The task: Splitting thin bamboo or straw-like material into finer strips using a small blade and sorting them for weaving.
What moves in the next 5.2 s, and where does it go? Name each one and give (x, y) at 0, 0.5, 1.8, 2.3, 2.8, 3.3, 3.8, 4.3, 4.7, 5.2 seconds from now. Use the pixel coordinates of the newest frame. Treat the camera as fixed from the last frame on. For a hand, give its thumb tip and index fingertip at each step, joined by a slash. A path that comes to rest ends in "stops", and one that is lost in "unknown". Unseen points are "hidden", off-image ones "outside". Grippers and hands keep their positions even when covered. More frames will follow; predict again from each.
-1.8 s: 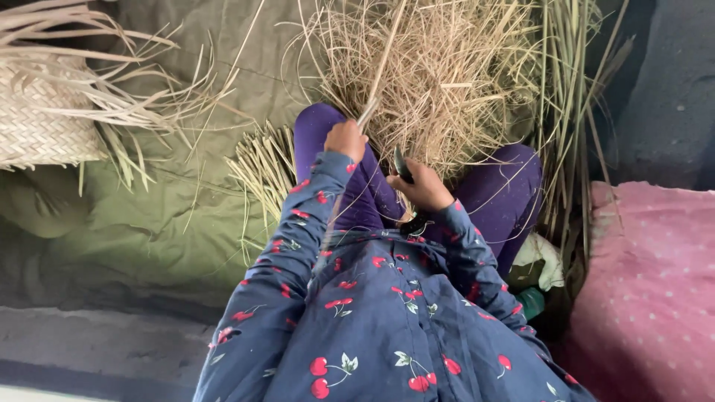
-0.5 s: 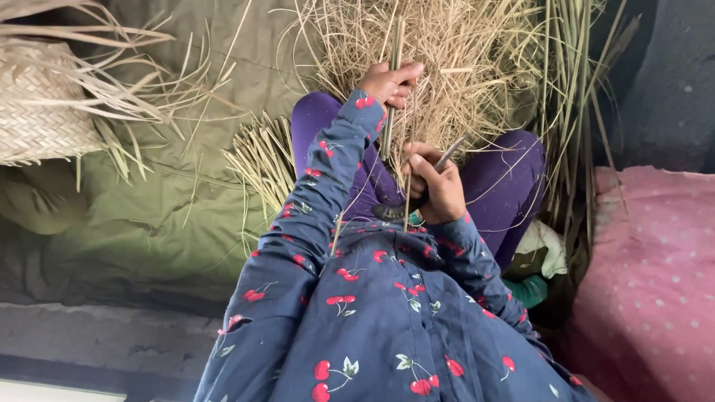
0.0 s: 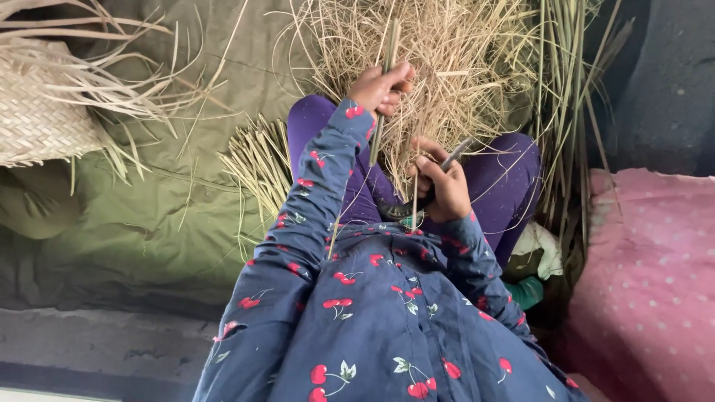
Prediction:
small curved knife with black handle: (436, 174) (414, 183) (424, 164) (422, 167) (420, 135) (418, 158) (398, 143) (385, 146) (424, 197) (407, 153)
bundle of short bamboo strips: (384, 92) (365, 106) (374, 81) (354, 210) (380, 199) (384, 218) (354, 182) (342, 185) (362, 172) (351, 180)
long bamboo strip: (416, 184) (397, 183) (378, 130) (395, 95) (398, 127) (398, 122) (389, 104) (403, 108) (403, 146) (402, 96)
left hand: (402, 67)/(411, 76) (367, 122)/(358, 118) (392, 67)/(394, 75) (371, 194)/(381, 206) (394, 165)/(404, 180) (396, 184)/(406, 200) (368, 165)/(373, 175) (354, 180)/(359, 199) (375, 181)/(382, 161) (365, 186)/(364, 178)
right hand: (420, 164)/(417, 140) (399, 170)/(394, 160) (404, 175)/(412, 157) (401, 167)/(400, 158) (396, 132)/(387, 125) (385, 174)/(384, 163) (397, 138)/(397, 145) (387, 123)/(388, 166) (409, 160)/(413, 193) (390, 115)/(376, 117)

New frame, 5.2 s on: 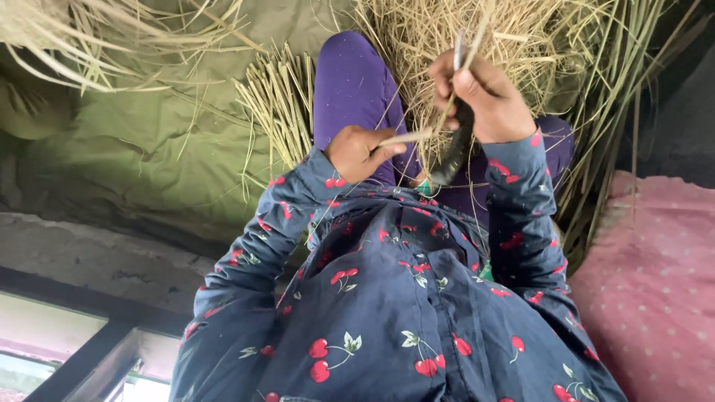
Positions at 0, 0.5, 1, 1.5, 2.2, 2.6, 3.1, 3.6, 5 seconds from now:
small curved knife with black handle: (460, 121) (464, 91) (465, 84) (429, 124) (447, 146) (439, 173) (441, 167) (449, 160) (469, 146)
bundle of short bamboo strips: (385, 142) (391, 129) (397, 130) (363, 74) (391, 74) (401, 81) (408, 86) (393, 99) (405, 127)
long bamboo strip: (471, 54) (527, 39) (527, 27) (442, 47) (405, 78) (411, 80) (415, 75) (438, 53) (464, 105)
left hand: (400, 151)/(398, 143) (402, 132)/(390, 159) (406, 133)/(395, 121) (361, 39)/(381, 54) outside/(398, 8) (396, 8)/(416, 12) (414, 30)/(441, 32) (411, 84)/(429, 107) (415, 146)/(414, 159)
right hand: (453, 73)/(434, 73) (455, 68)/(451, 73) (455, 58)/(451, 56) (416, 147)/(417, 130) (416, 170)/(426, 142) (398, 196)/(412, 159) (403, 170)/(429, 148) (453, 139)/(449, 141) (479, 126)/(465, 161)

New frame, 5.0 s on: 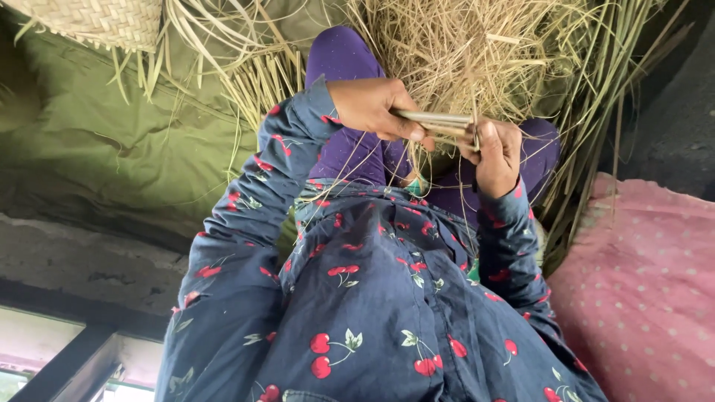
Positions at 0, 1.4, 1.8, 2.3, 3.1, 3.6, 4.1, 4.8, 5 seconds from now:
small curved knife with black handle: (476, 143) (456, 68) (515, 72) (481, 113) (436, 159) (424, 139) (418, 141) (410, 182) (405, 176)
bundle of short bamboo strips: (413, 118) (395, 142) (418, 107) (435, 82) (444, 77) (404, 77) (400, 63) (291, 26) outside
long bamboo strip: (475, 100) (540, 33) (604, 29) outside (514, 63) (475, 54) (453, 62) (457, 50) (454, 46)
left hand: (423, 139)/(419, 152) (415, 123)/(420, 141) (433, 79)/(441, 91) (454, 70)/(456, 73) (471, 64)/(480, 66) (426, 66)/(433, 69) (419, 54)/(431, 59) (292, 6)/(308, 5) (191, 4)/(157, 5)
right hand: (489, 123)/(470, 157) (447, 71)/(458, 38) (504, 86)/(523, 55) (468, 127)/(489, 99) (419, 149)/(430, 132) (417, 121)/(420, 113) (417, 129)/(413, 119) (401, 139)/(402, 137) (400, 132)/(398, 132)

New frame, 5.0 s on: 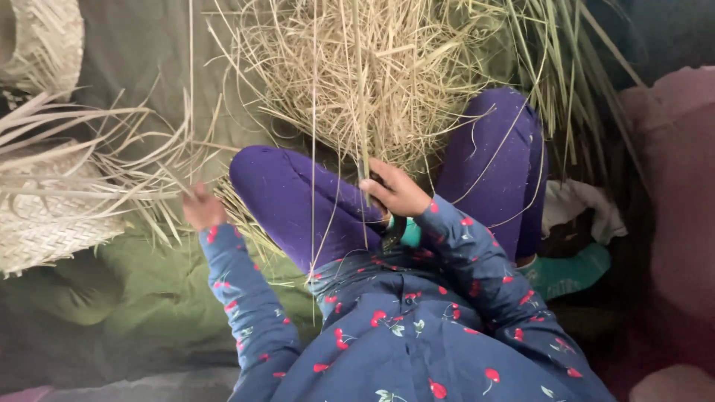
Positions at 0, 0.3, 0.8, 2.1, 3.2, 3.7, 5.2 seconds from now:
small curved knife with black handle: (391, 212) (388, 209) (394, 201) (395, 138) (410, 154) (376, 162) (392, 173)
long bamboo strip: (361, 95) (371, 105) (372, 106) (419, 103) (372, 106) (265, 157) (334, 98)
left hand: (209, 177)/(195, 189) (251, 171)/(229, 166) (369, 109)/(380, 93) (380, 146)/(382, 137) (365, 146)/(359, 146) (363, 147)/(366, 144) (289, 41)/(287, 39)
right hand: (364, 182)/(363, 182) (364, 175)/(365, 175) (372, 178)/(375, 176) (403, 119)/(398, 145) (379, 120)/(361, 111) (350, 138)/(335, 131) (353, 138)/(343, 118)

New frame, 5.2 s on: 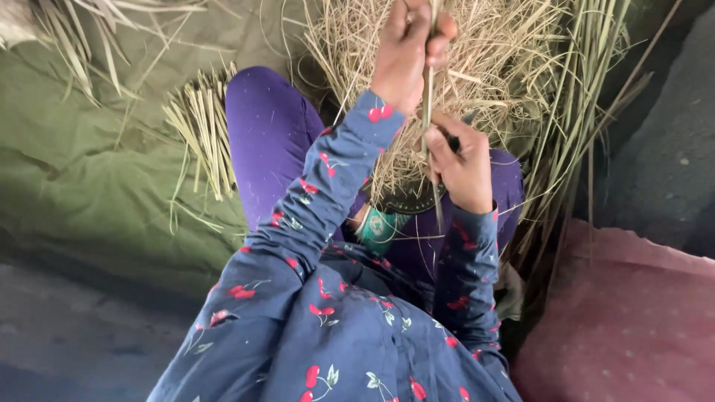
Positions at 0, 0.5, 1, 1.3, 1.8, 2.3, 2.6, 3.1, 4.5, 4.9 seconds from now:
small curved knife with black handle: (433, 184) (454, 160) (460, 179) (462, 186) (521, 153) (523, 162) (498, 176) (501, 141) (476, 157) (489, 151)
long bamboo strip: (429, 89) (437, 66) (521, 42) (643, 65) (586, 137) (577, 146) (549, 131) (581, 236) (500, 95) (510, 93)
left hand: (428, 13)/(430, 9) outside (473, 84)/(483, 80) (502, 111)/(513, 108) (493, 133)/(500, 135) (499, 150)/(512, 151) (497, 161)/(503, 166) (475, 110)/(475, 123) (518, 59)/(535, 36) (532, 60)/(551, 37)
right hand: (426, 134)/(424, 111) (424, 148)/(438, 114) (459, 190)/(434, 148) (472, 199)/(470, 191) (545, 137)/(512, 150) (552, 144)/(514, 156) (546, 137)/(511, 143) (518, 136)/(510, 133) (452, 149)/(471, 136) (462, 142)/(481, 120)

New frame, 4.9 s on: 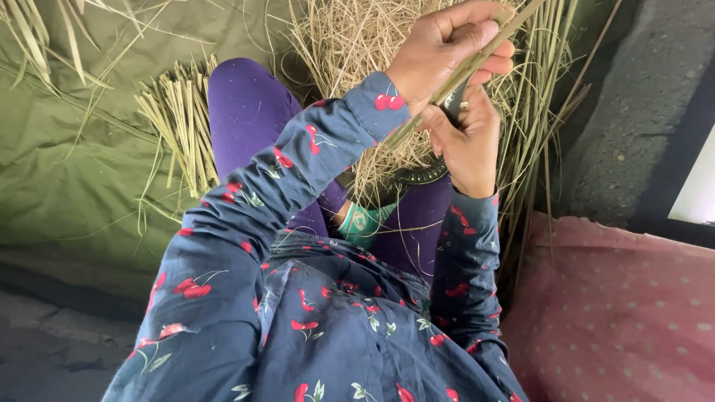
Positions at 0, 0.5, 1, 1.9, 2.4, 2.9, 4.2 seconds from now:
small curved knife with black handle: (449, 121) (451, 128) (482, 125) (497, 142) (476, 151) (513, 169) (434, 143)
long bamboo strip: (467, 67) (465, 9) (472, 94) (484, 109) (494, 122) (558, 148) hidden
left hand: (488, 34)/(504, 15) (466, 23)/(477, 5) (466, 93)/(479, 92) (471, 105)/(483, 103) (441, 99)/(450, 96) (381, 22)/(393, 22) (388, 114)/(383, 101)
right hand: (423, 110)/(442, 90) (449, 128)/(438, 125) (512, 100)/(471, 122) (539, 107)/(519, 102) (496, 117)/(484, 117) (560, 147)/(546, 136) (417, 126)/(410, 114)

